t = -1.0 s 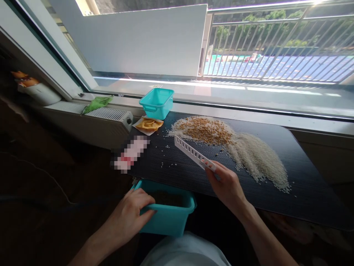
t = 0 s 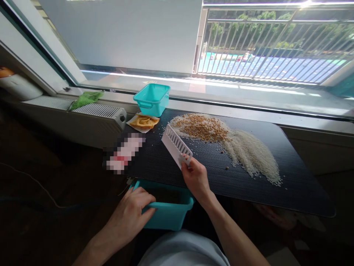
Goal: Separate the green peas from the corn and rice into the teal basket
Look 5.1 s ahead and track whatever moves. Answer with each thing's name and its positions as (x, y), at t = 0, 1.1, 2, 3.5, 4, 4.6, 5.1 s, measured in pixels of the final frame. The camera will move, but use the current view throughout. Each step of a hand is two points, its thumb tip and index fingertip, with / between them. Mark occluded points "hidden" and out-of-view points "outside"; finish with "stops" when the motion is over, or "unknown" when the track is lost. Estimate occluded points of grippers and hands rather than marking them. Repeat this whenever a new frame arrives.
white slotted plastic scraper: (177, 146) (250, 162) (269, 149) (248, 154) (243, 154) (247, 159) (257, 179)
teal basket with green peas: (163, 205) (216, 230) (201, 222) (198, 220) (201, 222) stops
left hand: (152, 205)/(156, 209) (201, 224)/(204, 230) (186, 220)/(188, 225) (184, 217)/(186, 222) (187, 217)/(191, 222) stops
right hand: (185, 161)/(178, 157) (271, 177)/(260, 174) (274, 164)/(269, 160) (254, 169)/(249, 165) (254, 170)/(248, 168) (259, 176)/(252, 172) (270, 196)/(265, 188)

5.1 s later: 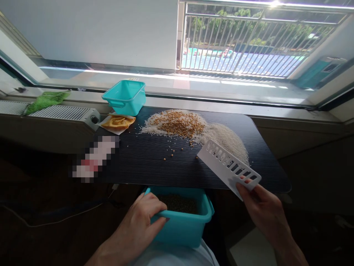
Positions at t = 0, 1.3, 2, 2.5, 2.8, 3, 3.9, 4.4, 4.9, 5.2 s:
white slotted plastic scraper: (228, 167) (181, 164) (219, 147) (220, 145) (218, 148) (210, 145) (193, 180) (155, 162) (128, 154) (120, 170)
teal basket with green peas: (179, 215) (157, 211) (160, 214) (166, 215) (167, 215) (167, 215) (166, 211) (132, 206) (118, 204) (114, 204)
left hand: (163, 213)/(166, 219) (139, 214)/(143, 217) (144, 215)/(147, 220) (149, 216)/(153, 220) (151, 215)/(155, 219) (151, 214)/(155, 219) (150, 212)/(153, 217) (116, 211)/(121, 213) (101, 212)/(108, 214) (99, 212)/(104, 213)
right hand: (238, 181)/(235, 175) (194, 172)/(188, 170) (226, 159)/(225, 156) (227, 158)/(226, 154) (226, 159)/(224, 156) (221, 156)/(218, 154) (208, 190)/(201, 188) (169, 168)/(163, 168) (144, 155)/(137, 156) (143, 165)/(136, 168)

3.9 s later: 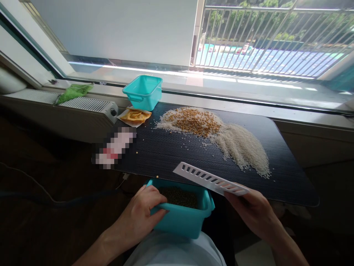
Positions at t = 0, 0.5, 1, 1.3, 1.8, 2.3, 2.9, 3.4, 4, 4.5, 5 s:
white slotted plastic scraper: (209, 180) (171, 158) (145, 147) (138, 161) (181, 126) (189, 133) (172, 149) (166, 150) (227, 150) (217, 144) (210, 143)
teal basket with green peas: (179, 207) (147, 197) (133, 193) (130, 192) (140, 196) (145, 196) (146, 197) (149, 199) (175, 209) (183, 208) (183, 210)
left hand: (164, 206)/(166, 211) (132, 200)/(136, 202) (119, 198)/(124, 201) (117, 198)/(121, 199) (124, 201)/(128, 204) (130, 200)/(133, 203) (130, 200)/(135, 202) (133, 203)/(137, 206) (162, 206)/(165, 210) (169, 205)/(172, 207) (168, 204)/(172, 209)
right hand: (225, 192)/(217, 189) (186, 165)/(179, 164) (160, 150)/(153, 150) (159, 159)/(152, 161) (194, 136)/(191, 137) (199, 141)/(196, 143) (187, 156)/(182, 158) (183, 164)/(173, 157) (237, 167)/(230, 158) (228, 158)/(220, 151) (223, 154)/(216, 149)

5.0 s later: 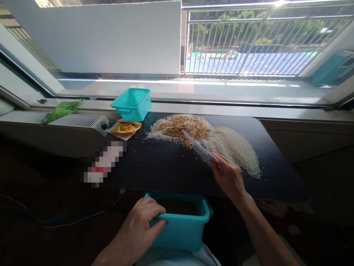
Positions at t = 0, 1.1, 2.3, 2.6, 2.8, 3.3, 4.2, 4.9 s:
white slotted plastic scraper: (199, 148) (210, 167) (160, 169) (128, 173) (124, 178) (150, 172) (200, 153) (190, 160)
teal basket with green peas: (177, 221) (180, 223) (135, 213) (124, 212) (120, 212) (132, 219) (171, 223) (171, 224)
left hand: (161, 217)/(166, 222) (160, 221)/(165, 224) (117, 218)/(121, 218) (105, 220)/(110, 219) (103, 221)/(107, 219) (112, 229)/(117, 230) (149, 224)/(153, 230) (149, 225)/(155, 228)
right hand: (213, 159)/(206, 153) (225, 178)/(218, 173) (174, 177)/(167, 177) (144, 175)/(136, 178) (142, 177)/(131, 179) (169, 175)/(161, 176) (211, 161)/(207, 159) (204, 167)/(198, 165)

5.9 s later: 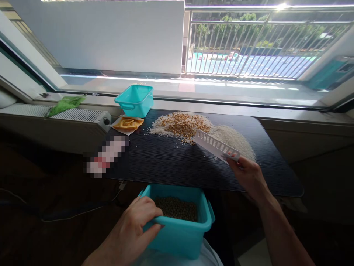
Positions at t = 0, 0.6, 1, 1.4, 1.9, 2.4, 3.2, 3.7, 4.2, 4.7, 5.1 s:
white slotted plastic scraper: (216, 146) (216, 148) (213, 150) (213, 150) (202, 150) (193, 161) (189, 159) (210, 143) (209, 144) (204, 145) (199, 146)
teal basket with green peas: (177, 220) (179, 218) (181, 218) (183, 217) (183, 218) (167, 213) (159, 211) (168, 212) stops
left hand: (157, 220)/(160, 226) (160, 217)/(163, 223) (161, 216)/(164, 223) (164, 215)/(168, 220) (162, 216)/(167, 221) (150, 213)/(153, 220) (142, 213)/(145, 219) (152, 213)/(155, 219) stops
right hand: (228, 157)/(224, 158) (227, 158)/(222, 155) (225, 160)/(221, 156) (225, 161)/(221, 157) (216, 159)/(210, 160) (208, 170)/(200, 167) (203, 172)/(196, 168) (219, 155)/(215, 154) (216, 155)/(214, 151) (213, 157)/(209, 153) (209, 156)/(204, 153)

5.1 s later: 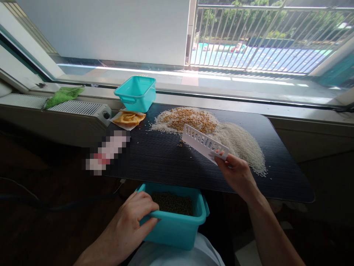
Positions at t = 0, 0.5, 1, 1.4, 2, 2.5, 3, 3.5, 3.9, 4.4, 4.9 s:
white slotted plastic scraper: (205, 145) (202, 148) (205, 154) (195, 145) (190, 167) (220, 146) (213, 145) (211, 149) (212, 149) (217, 165) (211, 152)
right hand: (216, 157)/(210, 153) (215, 158)/(209, 157) (217, 167)/(211, 163) (207, 156)/(202, 156) (205, 179)/(197, 176) (227, 160)/(225, 156) (220, 156)/(218, 153) (219, 160)/(217, 156) (220, 160)/(218, 156) (230, 179)/(225, 173) (219, 165)/(217, 160)

